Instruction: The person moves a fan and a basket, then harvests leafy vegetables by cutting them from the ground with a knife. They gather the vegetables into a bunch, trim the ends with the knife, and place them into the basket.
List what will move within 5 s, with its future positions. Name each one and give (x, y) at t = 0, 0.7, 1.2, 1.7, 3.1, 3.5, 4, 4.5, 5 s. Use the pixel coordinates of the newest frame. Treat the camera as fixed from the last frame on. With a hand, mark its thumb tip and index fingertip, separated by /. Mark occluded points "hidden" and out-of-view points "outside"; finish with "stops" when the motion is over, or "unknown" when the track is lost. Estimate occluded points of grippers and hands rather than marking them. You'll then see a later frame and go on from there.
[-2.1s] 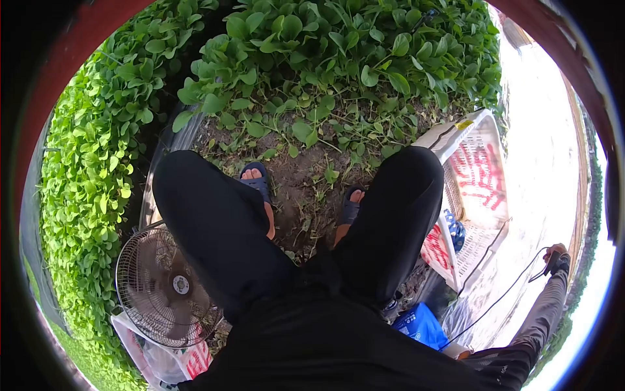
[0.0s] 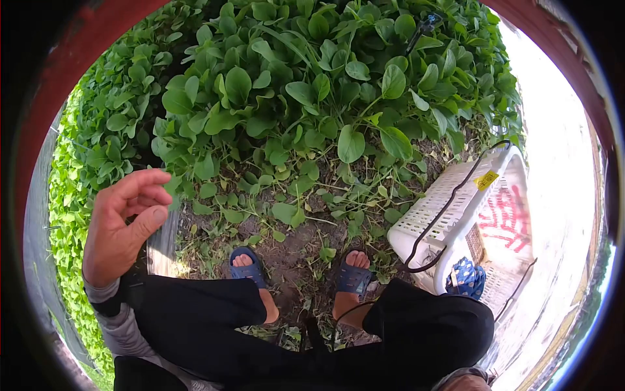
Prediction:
black-handled knife: hidden hidden hidden (520, 279) (479, 218) (492, 207) (497, 250) (482, 298) (276, 202)
left hand: (166, 210)/(165, 178) (177, 210)/(179, 196) (175, 218)/(176, 199) (142, 375)/(120, 340) outside/(135, 371) outside/(136, 369) (161, 386)/(132, 356) unknown
right hand: outside (494, 261)/(492, 265) (460, 287)/(459, 287) (519, 289)/(519, 291) (486, 230)/(478, 225) (500, 229)/(489, 218) (504, 281)/(494, 254) (495, 307)/(472, 294) (275, 209)/(277, 215)

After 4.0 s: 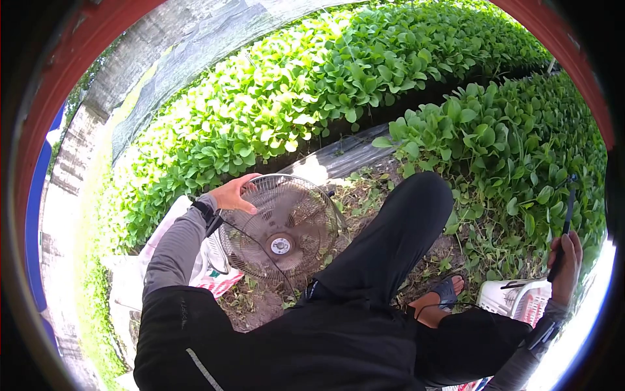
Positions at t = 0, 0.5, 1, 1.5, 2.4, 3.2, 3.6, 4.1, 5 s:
black-handled knife: (566, 223) (565, 211) (486, 195) (485, 231) (504, 219) (419, 167) (458, 202) (469, 202) (464, 206)
left hand: (254, 214)/(262, 174) (253, 224)/(285, 163) (401, 106)/(406, 94) (460, 178)/(466, 174) (520, 189)/(520, 187) (459, 97)/(459, 92) (488, 73)/(459, 14) outside (113, 253)/(112, 256)
right hand: (567, 236)/(564, 232) (568, 211)/(563, 214) (483, 198)/(479, 202) (485, 229)/(475, 231) (503, 214)/(509, 217) (420, 173)/(423, 170) (450, 202)/(451, 203) (460, 204)/(461, 204) (454, 208)/(454, 208)

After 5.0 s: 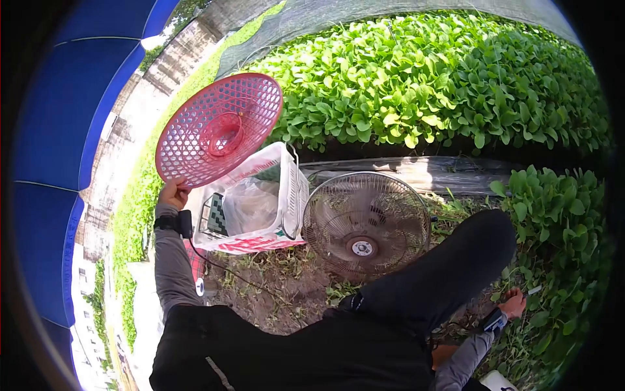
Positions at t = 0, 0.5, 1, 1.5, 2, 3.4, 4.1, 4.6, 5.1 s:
black-handled knife: (528, 293) (540, 262) (523, 278) (507, 292) (530, 321) (542, 312) (549, 315) (548, 337) (550, 341)
red perforated conical hat: (221, 131) (244, 203) stops
bunch of leafy greens: hidden hidden hidden hidden (569, 310) (572, 282) (575, 280) (579, 293) (575, 328)
left hand: (183, 176)/(181, 178) (208, 157)/(197, 147) (490, 115)/(496, 103) (578, 248)/(582, 240) (550, 326)/(553, 326) (557, 301)/(558, 301) (557, 303)/(561, 304) (554, 320)/(565, 322) (572, 335)/(571, 336)
right hand: (520, 289)/(520, 289) (534, 271)/(534, 266) (537, 318)/(538, 306) (503, 300)/(498, 302) (531, 319)/(529, 318) (541, 313)/(543, 312) (551, 312)/(547, 306) (552, 327)/(551, 325) (553, 335)/(552, 330)

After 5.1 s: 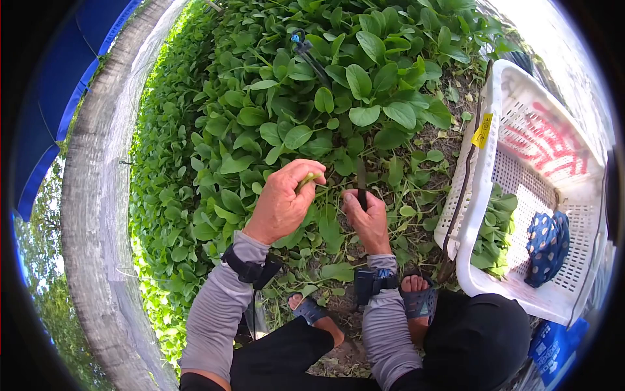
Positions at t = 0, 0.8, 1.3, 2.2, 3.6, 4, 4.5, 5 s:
black-handled knife: (361, 188) (334, 189) (338, 189) (224, 297) outside outside (253, 316) (256, 310)
bunch of leafy greens: (305, 186) (249, 210) (247, 214) (216, 333) (132, 372) outside (214, 379) (222, 368)
left hand: (319, 180)/(323, 176) (296, 203)/(295, 201) (294, 209)/(291, 201) (147, 302)/(150, 294) (97, 358)/(95, 336) outside/(152, 373) (211, 378)/(207, 349) (224, 362)/(225, 341)
right hand: (347, 196)/(344, 196) (336, 202)/(332, 193) (338, 190)/(331, 202) (233, 313)/(233, 303) outside/(178, 378) outside/(201, 372) (236, 336)/(244, 318) (249, 326)/(257, 315)

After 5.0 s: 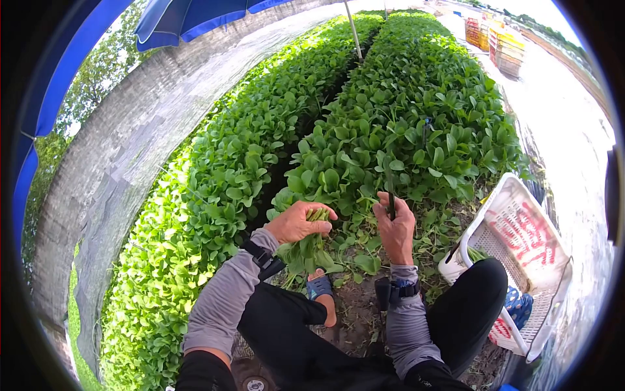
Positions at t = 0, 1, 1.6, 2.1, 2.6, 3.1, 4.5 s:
black-handled knife: (391, 195) (354, 211) (355, 210) (364, 206) (360, 210) (349, 226) (344, 203)
bunch of leafy greens: (309, 242) (315, 255) (314, 258) (317, 249) (314, 262) (316, 273) (313, 282)
left hand: (332, 228)/(334, 221) (337, 245)/(350, 214) (327, 246)/(346, 211) (327, 231)/(335, 206) (340, 250)/(345, 236) (344, 252)/(354, 251) (345, 267)/(341, 263)
right hand: (378, 205)/(381, 204) (338, 226)/(340, 221) (340, 227)/(339, 230) (350, 226)/(349, 229) (341, 235)/(343, 221) (341, 243)/(339, 241) (342, 207)/(340, 206)

